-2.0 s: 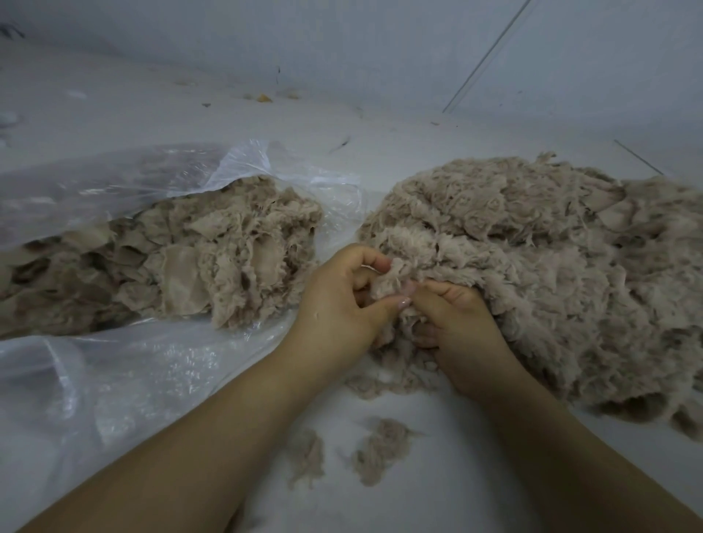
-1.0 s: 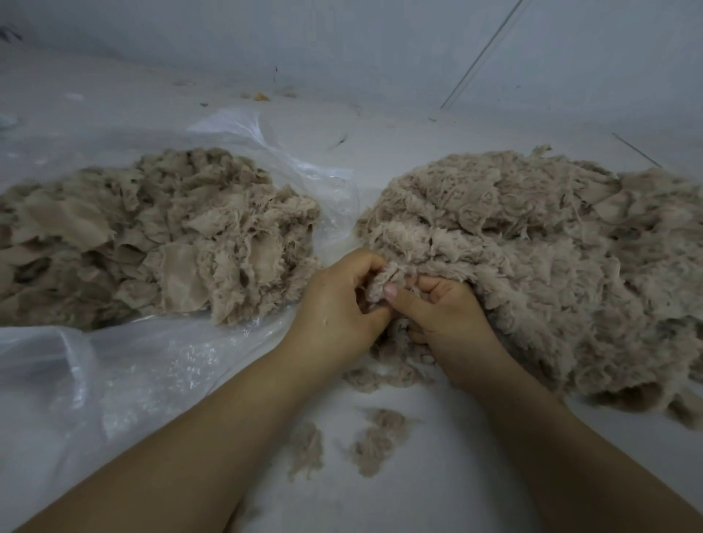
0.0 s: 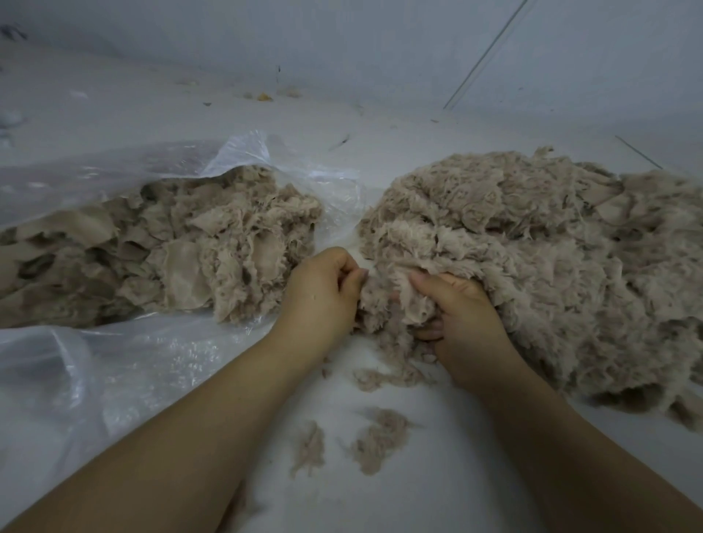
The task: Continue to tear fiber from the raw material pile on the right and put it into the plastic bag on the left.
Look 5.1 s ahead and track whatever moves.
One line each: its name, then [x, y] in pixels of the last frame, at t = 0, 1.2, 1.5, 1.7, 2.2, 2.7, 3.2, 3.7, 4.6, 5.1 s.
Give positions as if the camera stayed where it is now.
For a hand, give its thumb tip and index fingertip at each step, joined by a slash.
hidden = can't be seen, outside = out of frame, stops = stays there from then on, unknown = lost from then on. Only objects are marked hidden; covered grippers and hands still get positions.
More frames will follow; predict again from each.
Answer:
beige fiber piece: [409, 297] [388, 304] [384, 296] [390, 293] [382, 298] [390, 281] [322, 245] hidden hidden hidden
left hand: [358, 270]/[355, 286] [382, 272]/[384, 288] [371, 258]/[363, 295] [404, 280]/[394, 291] [379, 266]/[375, 287] [375, 253]/[374, 279] [316, 223]/[313, 241] [277, 266]/[278, 272] [340, 291]/[355, 277] [364, 269]/[356, 279]
right hand: [406, 274]/[390, 285] [402, 271]/[379, 294] [389, 283]/[376, 298] [390, 285]/[382, 311] [398, 279]/[383, 299] [371, 310]/[376, 323] [384, 307]/[392, 321] [391, 289]/[387, 310] [392, 295]/[377, 292] [386, 300]/[383, 291]

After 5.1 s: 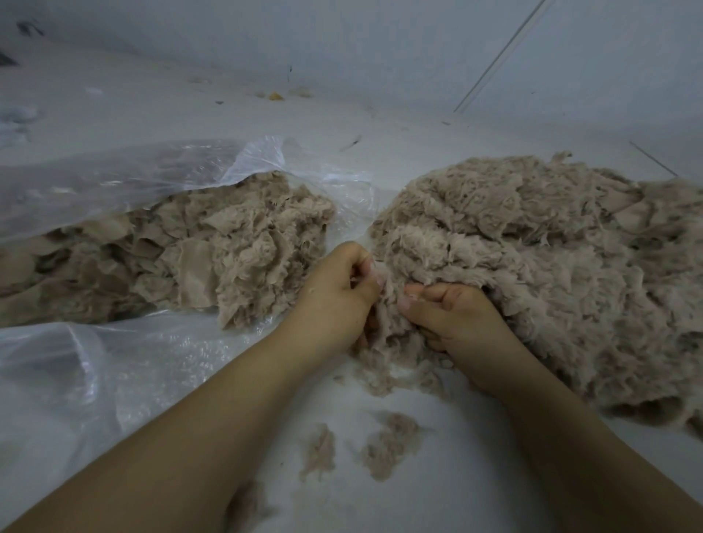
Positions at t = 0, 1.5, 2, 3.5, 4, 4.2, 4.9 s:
beige fiber piece: [386, 302] [391, 282] [411, 280] [408, 312] [422, 307] [419, 303] [418, 316]
left hand: [377, 272]/[368, 282] [371, 248]/[385, 264] [406, 266]/[417, 277] [359, 281]/[368, 282] [435, 280]/[399, 294] [410, 286]/[403, 294] [410, 293]/[404, 308]
right hand: [398, 303]/[395, 294] [397, 306]/[395, 306] [400, 295]/[400, 293] [409, 311]/[424, 329] [411, 290]/[410, 316] [420, 289]/[430, 310] [410, 282]/[400, 303]

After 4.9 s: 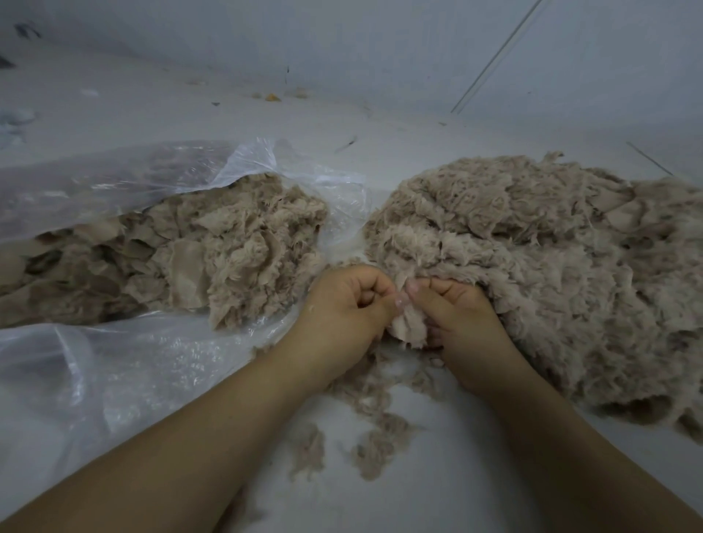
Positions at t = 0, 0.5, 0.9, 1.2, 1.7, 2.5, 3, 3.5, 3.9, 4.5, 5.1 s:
beige fiber piece: [409, 315] [410, 299] [410, 295] [400, 306] [396, 308] [391, 294] [370, 276] hidden hidden hidden hidden
beige fiber piece: hidden hidden hidden hidden hidden hidden hidden [353, 285] [353, 285] [373, 297] [371, 299]
left hand: [401, 293]/[395, 308] [391, 297]/[397, 305] [407, 290]/[393, 298] [383, 268]/[385, 301] [379, 273]/[378, 305] [369, 262]/[379, 290] [376, 275]/[376, 286] [261, 233]/[263, 234] [268, 269]/[267, 275] [355, 289]/[353, 298] [348, 272]/[357, 279]
right hand: [401, 282]/[390, 303] [393, 298]/[388, 305] [398, 300]/[398, 321] [404, 306]/[400, 327] [402, 287]/[418, 322] [409, 270]/[403, 319] [402, 287]/[392, 318] [396, 299]/[387, 311] [394, 296]/[385, 309] [382, 303]/[383, 319] [386, 299]/[392, 317]

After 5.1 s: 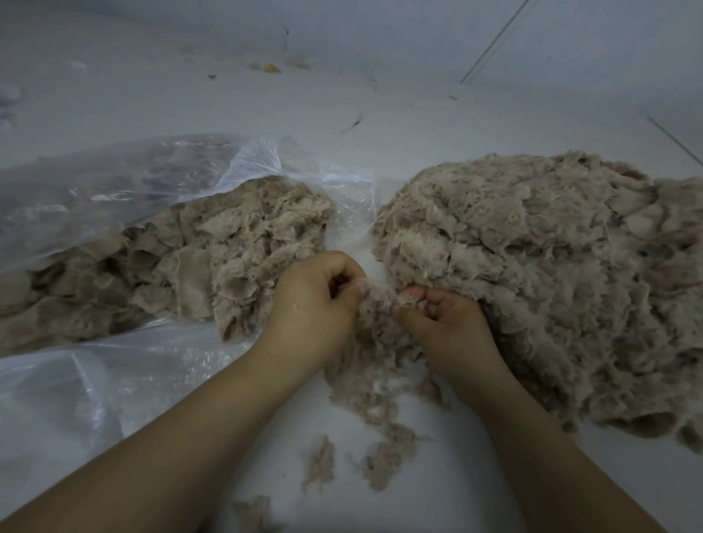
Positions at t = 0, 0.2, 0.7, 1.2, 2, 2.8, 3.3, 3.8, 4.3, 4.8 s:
beige fiber piece: [379, 308] [380, 309] [384, 299] [374, 293] [375, 303] [388, 291] [405, 294] [398, 305] [385, 335] [390, 328]
left hand: [356, 281]/[365, 292] [358, 284]/[364, 291] [365, 271]/[378, 281] [343, 262]/[355, 272] [372, 279]/[367, 290] [420, 296]/[378, 309] [411, 303]/[375, 331] [376, 429]/[381, 409] [396, 297]/[392, 305] [384, 306]/[365, 320]
right hand: [393, 306]/[400, 323] [394, 306]/[396, 307] [391, 304]/[383, 316] [392, 311]/[413, 338] [389, 317]/[397, 312] [404, 300]/[392, 322] [406, 295]/[408, 334] [396, 309]/[422, 345] [383, 333]/[394, 356] [390, 327]/[419, 358]

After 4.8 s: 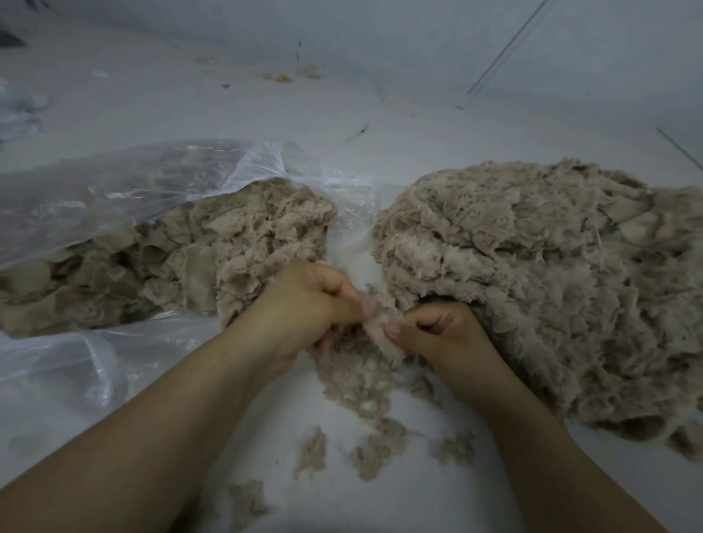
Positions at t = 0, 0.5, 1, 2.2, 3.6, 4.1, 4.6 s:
beige fiber piece: [383, 325] [392, 317] [315, 241] hidden hidden hidden hidden
beige fiber piece: hidden hidden [378, 322] [374, 303] [384, 318] [383, 306] [385, 305]
left hand: [378, 304]/[359, 316] [390, 312]/[367, 336] [316, 243]/[310, 265] [363, 272]/[363, 285] [374, 311]/[376, 319] [371, 259]/[369, 290] [385, 262]/[377, 291]
right hand: [383, 324]/[412, 356] [397, 311]/[398, 335] [403, 297]/[402, 334] [392, 314]/[392, 331] [395, 322]/[380, 285] [379, 323]/[396, 340] [398, 324]/[381, 309]

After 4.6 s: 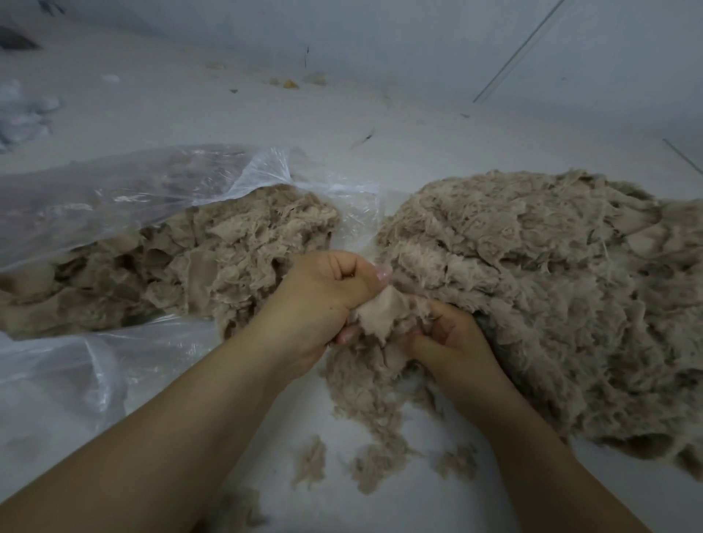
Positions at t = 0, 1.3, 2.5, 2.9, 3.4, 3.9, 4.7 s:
beige fiber piece: [388, 313] [402, 315] [399, 311] [385, 300] [365, 275] [325, 268] [267, 259]
left hand: [388, 270]/[380, 299] [414, 327]/[392, 338] [393, 291]/[381, 311] [374, 273]/[372, 294] [352, 259]/[352, 275] [242, 267]/[254, 274] [323, 330]/[311, 330]
right hand: [400, 333]/[383, 317] [409, 310]/[395, 331] [393, 323]/[393, 351] [403, 321]/[387, 343] [400, 328]/[393, 351] [386, 333]/[375, 336] [390, 329]/[379, 332]

